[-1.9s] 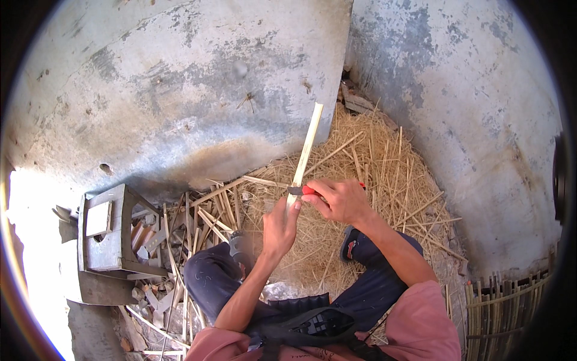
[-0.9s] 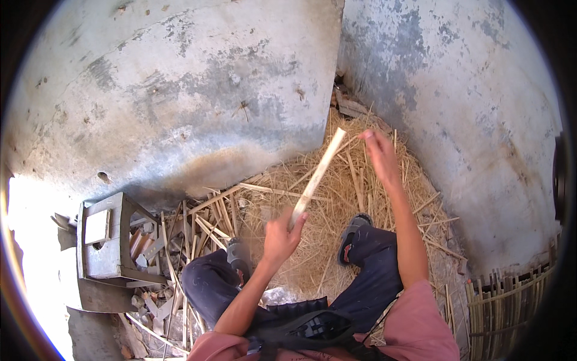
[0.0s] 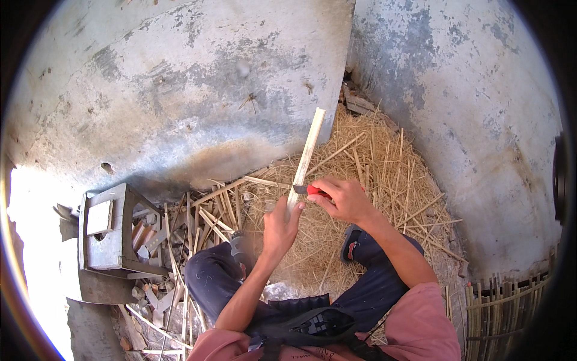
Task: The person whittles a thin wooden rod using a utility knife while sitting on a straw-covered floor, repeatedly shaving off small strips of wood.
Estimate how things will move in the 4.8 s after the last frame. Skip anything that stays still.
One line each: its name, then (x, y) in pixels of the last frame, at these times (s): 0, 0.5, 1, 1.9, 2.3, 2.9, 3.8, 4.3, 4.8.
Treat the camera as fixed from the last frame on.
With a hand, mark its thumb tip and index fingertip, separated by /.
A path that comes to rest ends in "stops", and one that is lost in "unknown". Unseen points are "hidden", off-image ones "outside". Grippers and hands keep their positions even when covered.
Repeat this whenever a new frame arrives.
thin bamboo strip: (306, 159) (305, 158) (312, 162) (313, 161) (327, 172) (377, 167) (374, 122) (321, 106) (315, 119)
red utility knife: (320, 190) (320, 187) (336, 155) (359, 156) (342, 179) (405, 148) (360, 172) (331, 186) (313, 197)
left hand: (302, 203)/(293, 209) (302, 203)/(295, 208) (306, 205)/(297, 212) (311, 206)/(302, 211) (321, 214)/(309, 206) (321, 246)/(316, 225) (293, 200)/(300, 204) (294, 201)/(295, 202) (306, 208)/(298, 200)
right hand: (311, 200)/(314, 188) (312, 195)/(317, 185) (328, 160)/(332, 152) (354, 138)/(343, 138) (326, 165)/(318, 170) (416, 125)/(399, 126) (411, 131)/(403, 122) (319, 191)/(326, 182) (304, 207)/(308, 196)

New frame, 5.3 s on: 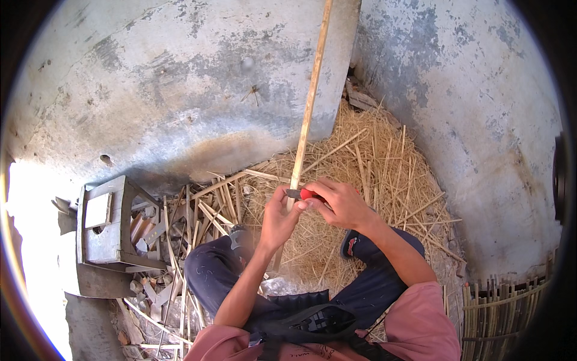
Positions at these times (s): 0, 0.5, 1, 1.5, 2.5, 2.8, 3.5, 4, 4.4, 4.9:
thin bamboo strip: (305, 131) (299, 136) (315, 125) (319, 129) (316, 121) (318, 125) (315, 128) (293, 132) (322, 127) (318, 128)

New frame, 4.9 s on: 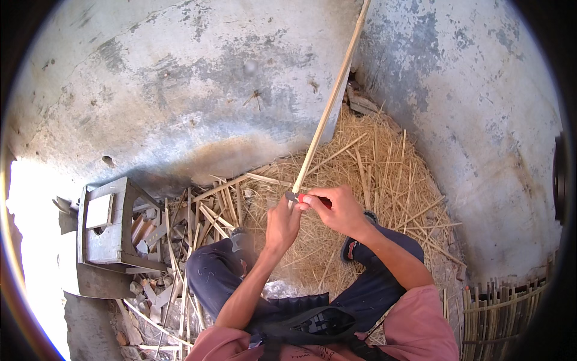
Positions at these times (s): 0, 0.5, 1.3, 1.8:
thin bamboo strip: (319, 133) (307, 135) (330, 111) (327, 113)
red utility knife: (311, 199) (309, 196) (320, 191) (323, 187)
right hand: (308, 198)/(306, 199) (305, 194)/(302, 193) (315, 189)/(316, 191) (317, 184)/(318, 186)

